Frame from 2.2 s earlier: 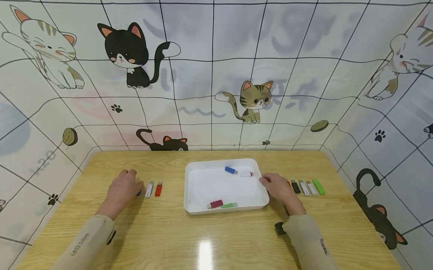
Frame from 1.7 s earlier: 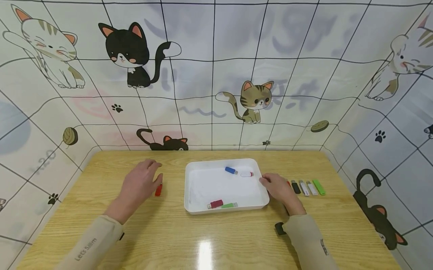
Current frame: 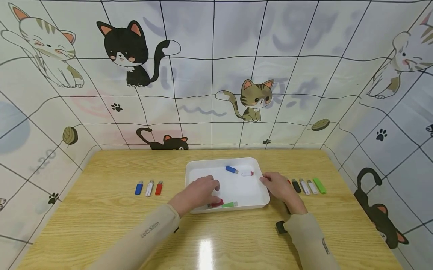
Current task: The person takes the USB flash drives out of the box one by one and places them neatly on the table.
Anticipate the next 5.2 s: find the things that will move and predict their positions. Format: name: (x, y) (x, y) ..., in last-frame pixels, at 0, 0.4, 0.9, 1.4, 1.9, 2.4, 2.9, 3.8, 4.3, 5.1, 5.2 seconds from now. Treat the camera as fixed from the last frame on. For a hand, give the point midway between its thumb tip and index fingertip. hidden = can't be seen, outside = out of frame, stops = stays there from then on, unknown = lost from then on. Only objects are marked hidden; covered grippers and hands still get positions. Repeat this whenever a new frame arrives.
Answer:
dark red USB flash drive: (217, 203) (218, 200) (211, 188) (208, 193) (208, 194) (209, 195) (209, 194) (210, 192) (206, 184) (180, 172) (178, 173)
left hand: (221, 198) (220, 201) (214, 189) (212, 186) (214, 193) (214, 193) (211, 194) (210, 192) (209, 188) (185, 175) (183, 175)

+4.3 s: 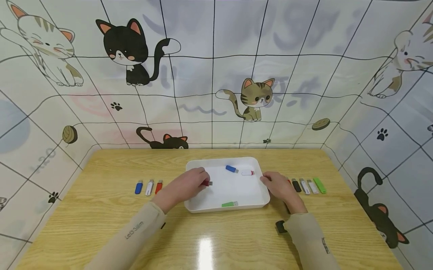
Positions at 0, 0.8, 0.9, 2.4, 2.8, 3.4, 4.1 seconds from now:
dark red USB flash drive: (206, 183) (180, 172) (178, 172) (134, 178) (130, 179) (128, 183) (129, 183)
left hand: (209, 187) (185, 174) (183, 174) (140, 181) (135, 182) (131, 186) (130, 190)

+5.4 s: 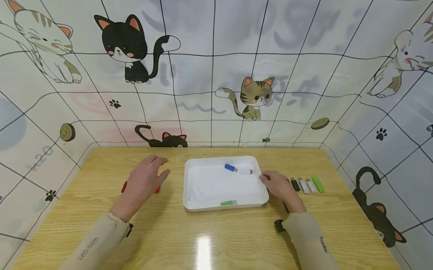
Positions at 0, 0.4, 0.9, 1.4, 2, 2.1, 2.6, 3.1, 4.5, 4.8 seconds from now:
green USB flash drive: (228, 202) (228, 202) (228, 202) (229, 202) (224, 194) (224, 194) (225, 194) (224, 191) (201, 179) (188, 176)
left hand: (170, 168) (204, 174) (232, 191) (231, 196) (229, 192) (230, 193) (228, 195) (225, 193) (205, 181) (192, 178)

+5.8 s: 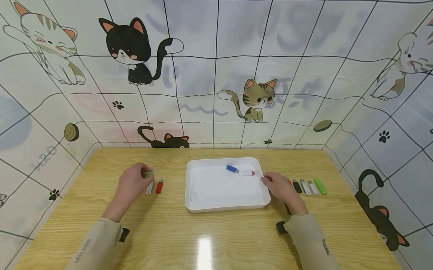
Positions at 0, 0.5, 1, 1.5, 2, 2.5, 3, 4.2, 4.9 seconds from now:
green USB flash drive: (148, 174) (131, 174) (120, 176) (118, 179) (120, 182) (120, 183) hidden (119, 188) (119, 188)
left hand: (152, 174) (135, 175) (124, 178) (121, 182) (122, 187) (121, 189) (120, 189) (194, 161) (232, 180)

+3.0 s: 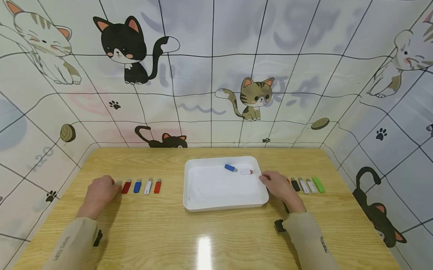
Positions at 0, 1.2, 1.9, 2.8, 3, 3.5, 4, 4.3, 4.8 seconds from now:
left hand: (118, 190) (191, 160) (230, 179) (239, 177) (239, 176) (234, 174) (236, 176) (234, 177) (232, 178)

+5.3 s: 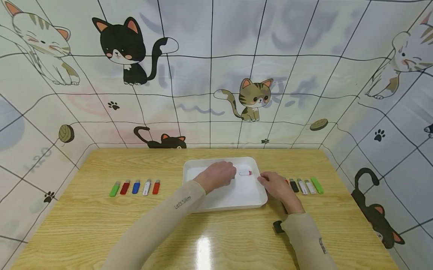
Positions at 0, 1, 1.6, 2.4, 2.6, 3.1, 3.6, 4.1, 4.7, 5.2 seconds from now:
blue USB flash drive: hidden (213, 171) (186, 173) (140, 176) (130, 177) (113, 181) (108, 183) (106, 183) (106, 185) (105, 187)
left hand: (233, 179) (214, 174) (190, 175) (146, 179) (136, 180) (118, 184) (111, 186) (109, 188) (108, 191) (117, 169)

